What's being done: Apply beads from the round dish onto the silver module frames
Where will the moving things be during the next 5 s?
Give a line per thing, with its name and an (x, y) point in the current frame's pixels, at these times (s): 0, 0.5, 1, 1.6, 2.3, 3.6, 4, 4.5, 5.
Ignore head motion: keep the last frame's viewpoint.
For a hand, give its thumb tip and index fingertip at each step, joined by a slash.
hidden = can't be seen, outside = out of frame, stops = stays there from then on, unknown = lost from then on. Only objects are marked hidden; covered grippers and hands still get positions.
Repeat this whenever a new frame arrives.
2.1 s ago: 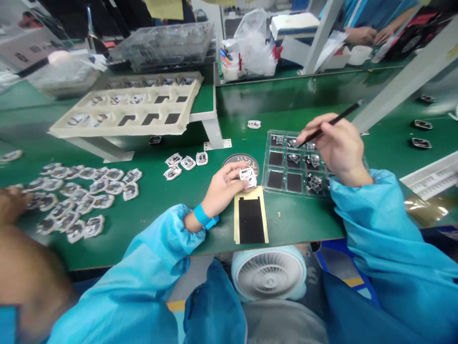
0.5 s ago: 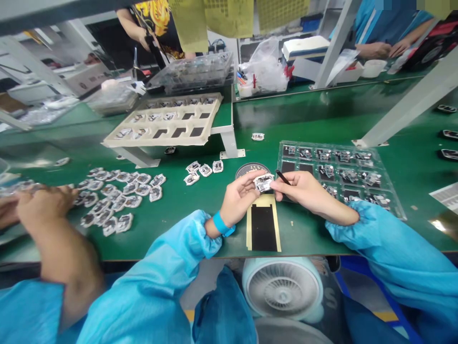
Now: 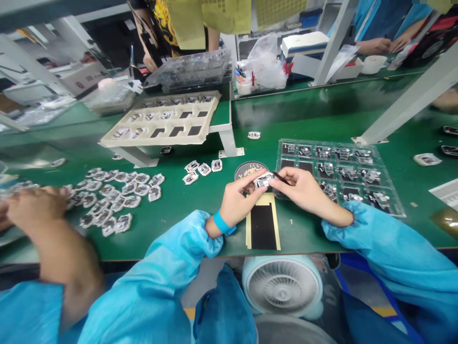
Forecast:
black tweezers: (282, 179) (283, 184) (285, 181) (278, 188) (303, 149) (310, 170) (311, 184) (298, 164) (309, 173)
silver module frame: (263, 181) (267, 183) (267, 183) (261, 184) hidden (194, 150) stops
silver module frame: (254, 135) (254, 135) (254, 135) (254, 135) (254, 135) (272, 182) (270, 182) stops
left hand: (267, 189)/(264, 171) (270, 189)/(268, 177) (265, 188)/(268, 181) (262, 187)/(265, 179) unknown
right hand: (269, 185)/(276, 184) (268, 190)/(270, 185) (273, 186)/(271, 176) (273, 188)/(270, 185) (297, 153)/(291, 161) (292, 179)/(293, 175) (288, 187)/(285, 185) (287, 167)/(287, 164) (289, 180)/(289, 174)

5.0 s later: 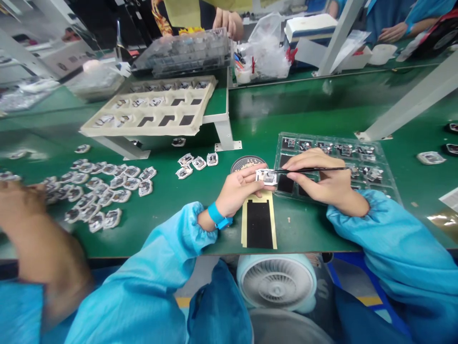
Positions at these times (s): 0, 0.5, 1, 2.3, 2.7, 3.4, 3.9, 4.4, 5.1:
black tweezers: (311, 170) (315, 156) (328, 139) (304, 163) (290, 170) (287, 172) stops
silver module frame: (267, 177) (268, 173) (280, 162) (265, 179) (266, 179) (265, 176) (264, 173) (263, 172) (265, 178)
small circuit board: hidden hidden hidden (290, 166) (268, 177) (266, 174) (265, 172) (264, 171) (265, 177)
right hand: (289, 177)/(289, 171) (299, 161)/(300, 156) (312, 145)/(313, 141) (286, 171)/(289, 163) (276, 185)/(277, 181) (273, 182)/(276, 191) (273, 177)/(274, 184) (270, 176)/(276, 184) (268, 181)/(271, 170)

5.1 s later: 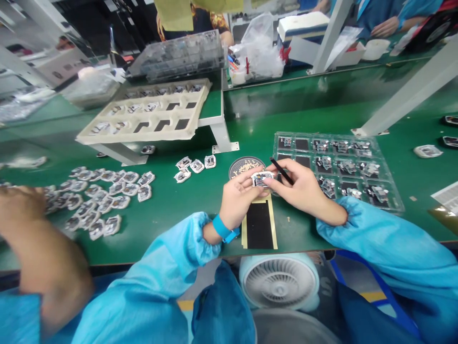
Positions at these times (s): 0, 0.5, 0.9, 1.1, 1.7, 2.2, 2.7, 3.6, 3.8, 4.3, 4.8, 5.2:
black tweezers: (283, 172) (283, 170) (283, 170) (280, 172) (282, 172) (289, 170) (282, 181) (267, 172) (272, 173) (277, 163) (296, 154) (283, 175)
silver module frame: (263, 179) (264, 179) (266, 180) (266, 180) (267, 180) (268, 182) (263, 182) (251, 175) (254, 179) (239, 165) (198, 142) (198, 142)
small circuit board: (263, 178) (265, 178) (265, 178) (265, 178) (265, 178) (266, 180) (262, 181) (250, 173) (253, 176) (238, 165) hidden hidden
left hand: (269, 187)/(262, 168) (266, 187)/(263, 168) (271, 182)/(262, 179) (271, 182)/(262, 180) (270, 183)/(262, 181) (265, 185)/(264, 180) (263, 186)/(263, 180) (251, 175)/(249, 175) (255, 176)/(252, 176) (237, 162)/(235, 165) (211, 158)/(206, 148) (227, 171)/(214, 156)
right hand: (266, 182)/(268, 170) (265, 181)/(266, 172) (266, 184)/(265, 172) (265, 185)/(265, 175) (267, 185)/(265, 176) (275, 178)/(272, 176) (272, 186)/(267, 180) (259, 177)/(255, 169) (263, 178)/(261, 174) (263, 169)/(266, 168) (287, 151)/(281, 164) (275, 184)/(273, 179)

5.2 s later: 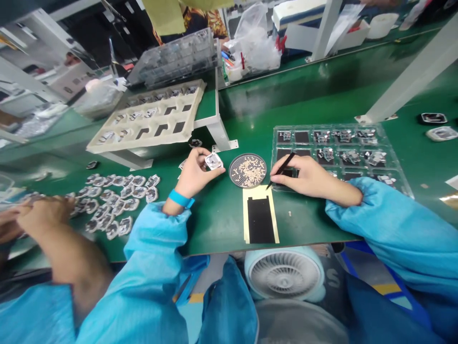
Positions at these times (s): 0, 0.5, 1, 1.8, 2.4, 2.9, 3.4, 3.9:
black tweezers: (281, 170) (278, 174) (278, 176) (280, 174) (288, 175) (287, 175) (284, 178) (312, 142)
silver module frame: (213, 161) (246, 177) (248, 185) (257, 200) (260, 197) stops
left hand: (226, 169)/(213, 156) (257, 173)/(247, 164) (260, 176)/(255, 176) (267, 201)/(264, 195) (262, 195)/(265, 188) (263, 195)/(265, 188) (261, 201)/(265, 188) (267, 199)/(266, 186)
right hand: (273, 179)/(272, 174) (271, 185)/(270, 180) (270, 189)/(270, 182) (273, 186)/(274, 180) (274, 189)/(274, 184) (274, 189)/(273, 183) (275, 191)/(275, 185) (308, 138)/(303, 153)

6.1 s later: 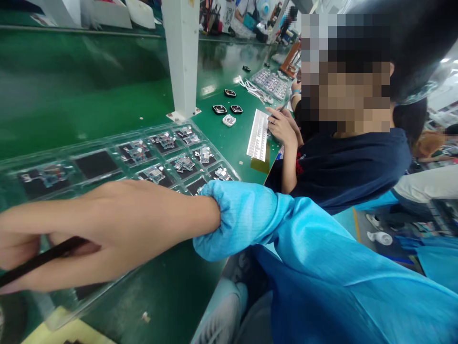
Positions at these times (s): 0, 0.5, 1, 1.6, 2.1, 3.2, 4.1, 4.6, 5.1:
black tweezers: hidden hidden (71, 198) hidden outside hidden outside outside outside

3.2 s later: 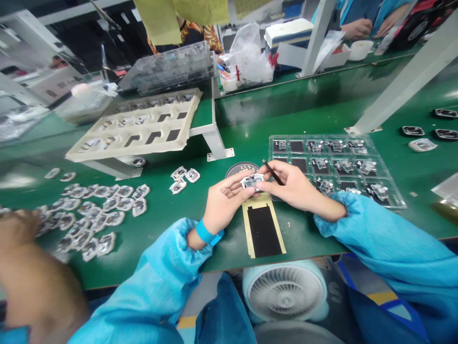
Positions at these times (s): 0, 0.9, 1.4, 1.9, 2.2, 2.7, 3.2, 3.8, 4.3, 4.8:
black tweezers: (274, 175) (276, 174) (273, 175) (273, 175) (266, 185) (266, 185) (263, 180) (286, 167) (273, 185) (277, 182)
silver module frame: (252, 182) (251, 182) (253, 185) (250, 182) (250, 188) (245, 188) (237, 185) (205, 166) (185, 154) (185, 154)
silver module frame: (192, 175) (192, 175) (192, 175) (192, 175) (192, 175) (192, 175) (192, 175) (191, 175) (223, 174) (256, 209)
left hand: (256, 192)/(253, 172) (257, 191)/(253, 174) (257, 190)/(257, 180) (252, 186)/(253, 178) (253, 190)/(255, 183) (252, 189)/(254, 182) (239, 184)/(239, 176) (196, 178)/(195, 161) (240, 181)/(230, 169) (266, 207)/(265, 202)
right hand: (257, 188)/(259, 176) (255, 189)/(257, 177) (255, 190)/(259, 184) (257, 186)/(258, 172) (260, 192)/(255, 183) (261, 191)/(253, 184) (256, 186)/(255, 179) (276, 173)/(274, 177) (265, 195)/(264, 189) (271, 191)/(271, 185)

